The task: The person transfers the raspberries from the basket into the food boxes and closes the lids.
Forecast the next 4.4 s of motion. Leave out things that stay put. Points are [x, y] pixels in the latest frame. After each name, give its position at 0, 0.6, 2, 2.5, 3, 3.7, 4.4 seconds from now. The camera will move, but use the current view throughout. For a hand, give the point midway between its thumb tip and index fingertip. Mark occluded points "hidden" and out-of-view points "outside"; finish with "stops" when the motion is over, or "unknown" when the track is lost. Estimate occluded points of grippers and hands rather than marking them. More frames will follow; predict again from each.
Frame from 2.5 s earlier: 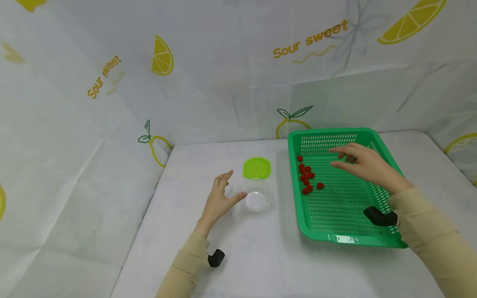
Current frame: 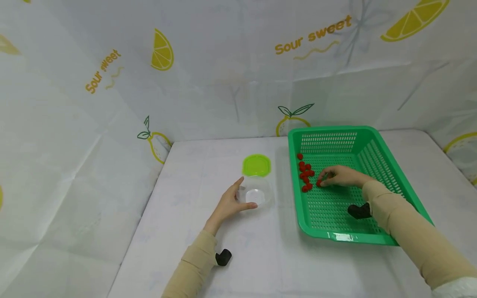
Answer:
red raspberry: [319, 184] [318, 181] [299, 162] [278, 159] [256, 160] [248, 175] [250, 185]
right hand: [326, 184] [325, 182] [306, 162] [285, 159] [263, 160] [254, 175] [255, 186]

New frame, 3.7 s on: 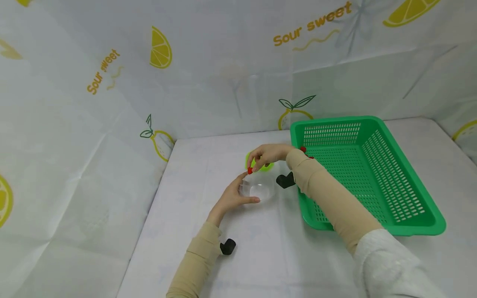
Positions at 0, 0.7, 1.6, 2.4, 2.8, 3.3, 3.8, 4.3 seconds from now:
red raspberry: [250, 171] [252, 181] [257, 186] [262, 184] stops
right hand: [256, 170] [258, 181] [259, 184] [259, 180] [257, 175] [276, 165] [301, 161] [314, 160]

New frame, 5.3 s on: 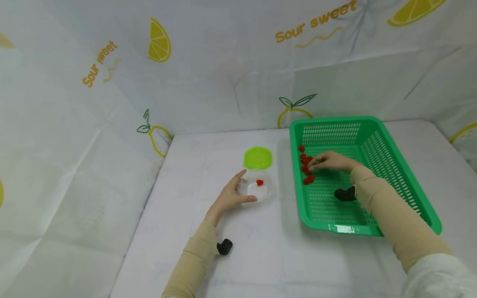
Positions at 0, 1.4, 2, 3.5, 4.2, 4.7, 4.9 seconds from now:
red raspberry: [308, 173] [308, 174] [310, 167] [288, 152] [262, 154] [252, 158] [252, 159]
right hand: [315, 169] [314, 175] [319, 169] [296, 154] [270, 156] [260, 161] [260, 161]

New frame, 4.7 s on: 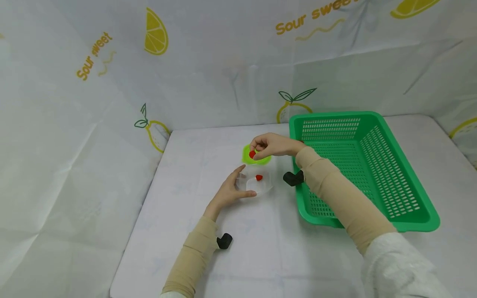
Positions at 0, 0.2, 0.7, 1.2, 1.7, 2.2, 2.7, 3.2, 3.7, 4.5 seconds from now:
red raspberry: [252, 154] [252, 155] [253, 162] [255, 171] [254, 175] [253, 176] [253, 178] [247, 182] stops
right hand: [259, 156] [259, 157] [260, 163] [261, 172] [260, 175] [260, 174] [260, 174] [260, 174] [259, 173] [260, 167]

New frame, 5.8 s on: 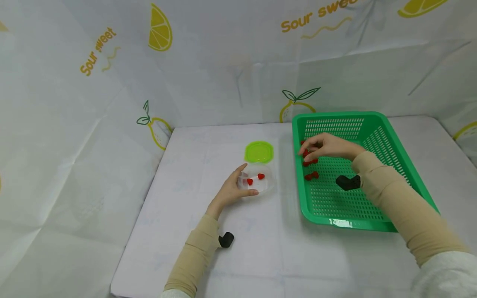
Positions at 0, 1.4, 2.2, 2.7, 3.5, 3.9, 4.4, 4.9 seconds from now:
red raspberry: [315, 175] [315, 175] [314, 173] [315, 169] [311, 161] [295, 160] [276, 157] [258, 153]
right hand: [309, 158] [321, 173] [321, 174] [323, 170] [319, 162] [304, 162] [284, 158] [266, 154]

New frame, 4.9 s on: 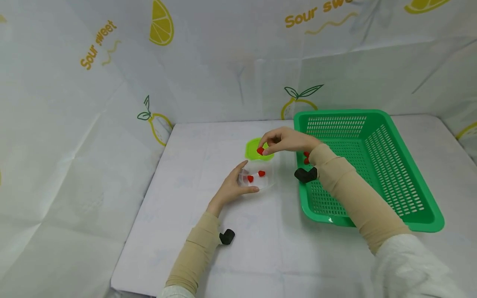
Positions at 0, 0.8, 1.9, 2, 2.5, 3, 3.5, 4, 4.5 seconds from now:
red raspberry: [260, 151] [252, 157] [255, 167] [255, 167] [255, 169] [258, 174] stops
right hand: [268, 152] [258, 158] [261, 169] [261, 169] [261, 170] [260, 169] [260, 170] [262, 159] [280, 143]

